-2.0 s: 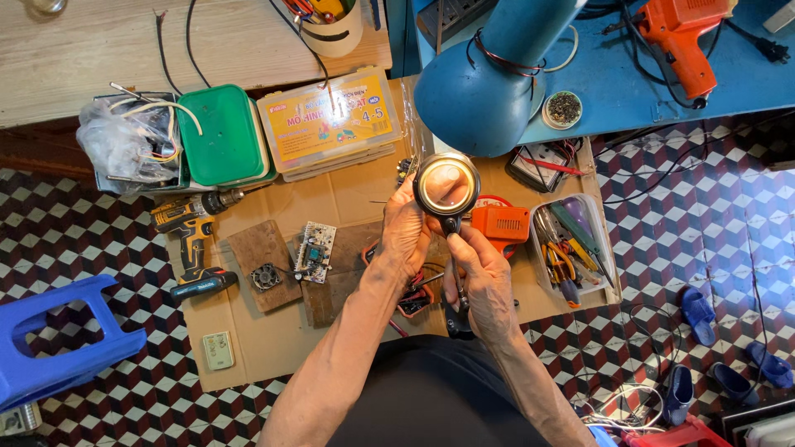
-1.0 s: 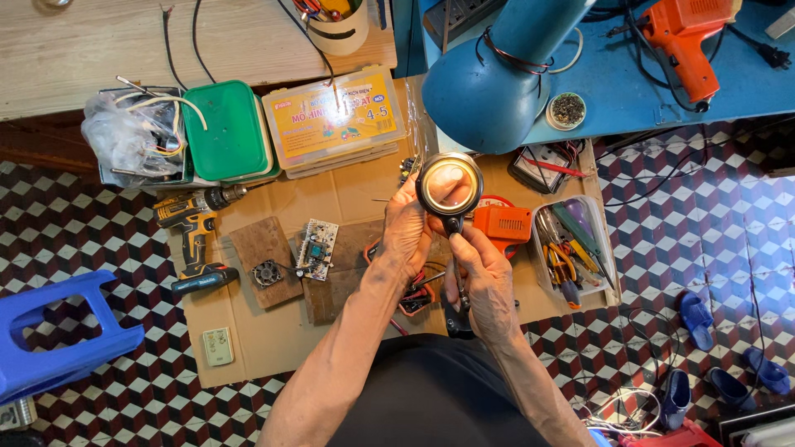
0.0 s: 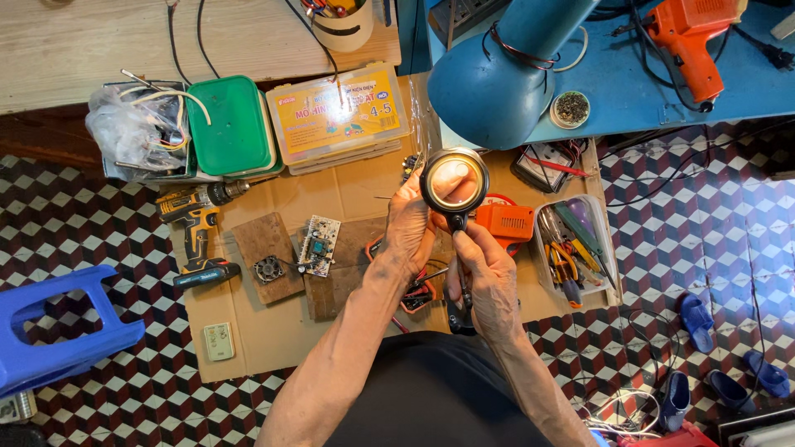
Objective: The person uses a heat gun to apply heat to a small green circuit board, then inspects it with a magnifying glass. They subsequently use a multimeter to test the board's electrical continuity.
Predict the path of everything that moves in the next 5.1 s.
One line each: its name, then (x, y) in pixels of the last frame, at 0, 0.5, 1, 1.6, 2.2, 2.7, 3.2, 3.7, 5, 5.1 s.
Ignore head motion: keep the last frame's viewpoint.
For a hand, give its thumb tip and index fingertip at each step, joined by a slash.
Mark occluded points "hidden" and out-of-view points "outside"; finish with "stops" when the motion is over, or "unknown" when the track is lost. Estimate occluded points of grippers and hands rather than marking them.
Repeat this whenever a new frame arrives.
black magnifying glass on a helping-hands stand: (457, 217) (459, 222) (456, 226) (455, 230) stops
left hand: (452, 176)/(455, 161) (453, 181)/(456, 165) (450, 184)/(454, 171) (446, 189)/(450, 175) (447, 190)/(451, 175) (446, 191)/(449, 173) (445, 193)/(449, 175) (448, 194)/(451, 173) (447, 192)/(451, 180) (446, 192)/(450, 180)
right hand: (462, 238)/(446, 223) (464, 243)/(446, 229) (462, 248)/(445, 235) (460, 251)/(443, 238) stops

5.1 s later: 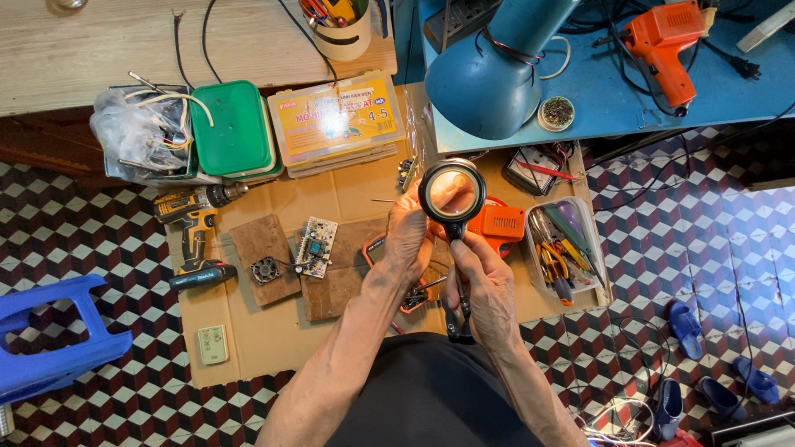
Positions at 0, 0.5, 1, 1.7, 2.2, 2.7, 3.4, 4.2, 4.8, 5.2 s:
black magnifying glass on a helping-hands stand: (455, 227) (454, 228) (452, 227) (454, 228) (452, 228) (452, 228) (456, 230) (722, 102) (695, 51) (618, 85)
left hand: (445, 188)/(448, 178) (443, 189)/(448, 176) (443, 189)/(448, 175) (447, 190)/(450, 174) (443, 190)/(447, 171) (444, 190)/(447, 173) (441, 196)/(447, 176) (417, 262)/(424, 251) (395, 288)/(402, 278) (364, 283)/(366, 273)
right hand: (459, 247)/(443, 236) (460, 246)/(442, 234) (458, 247)/(440, 237) (460, 247)/(442, 237) (457, 248)/(440, 237) (458, 247)/(440, 237) (462, 250)/(444, 239) (693, 115)/(673, 118) (670, 57)/(660, 56) (635, 122)/(637, 107)

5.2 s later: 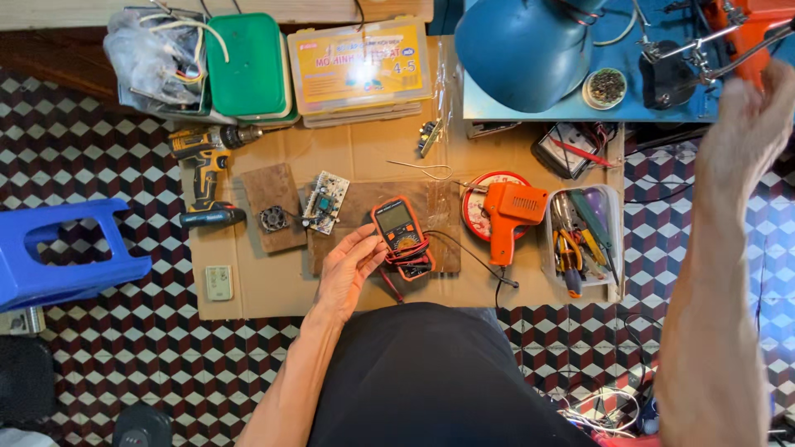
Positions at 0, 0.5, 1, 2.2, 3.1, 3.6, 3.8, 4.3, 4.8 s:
orange digital multimeter with wrapped leads: (402, 237) (402, 237) (402, 237) (402, 237) (389, 248) (403, 267) (438, 291) (474, 277) (470, 280)
left hand: (370, 241)/(374, 230) (391, 248)/(392, 231) (408, 260)/(409, 242) (387, 276)/(386, 274) (382, 232)/(387, 232) (381, 188)/(381, 173) (377, 96)/(380, 98) (494, 72)/(494, 66) (445, 108)/(451, 117)
right hand: (720, 106)/(728, 87) (412, 246)/(406, 240) (420, 256)/(414, 256) (442, 287)/(436, 288) (394, 244)/(412, 228) (423, 240)/(424, 215) (455, 257)/(452, 238) (489, 258)/(481, 245) (484, 251)/(473, 236)

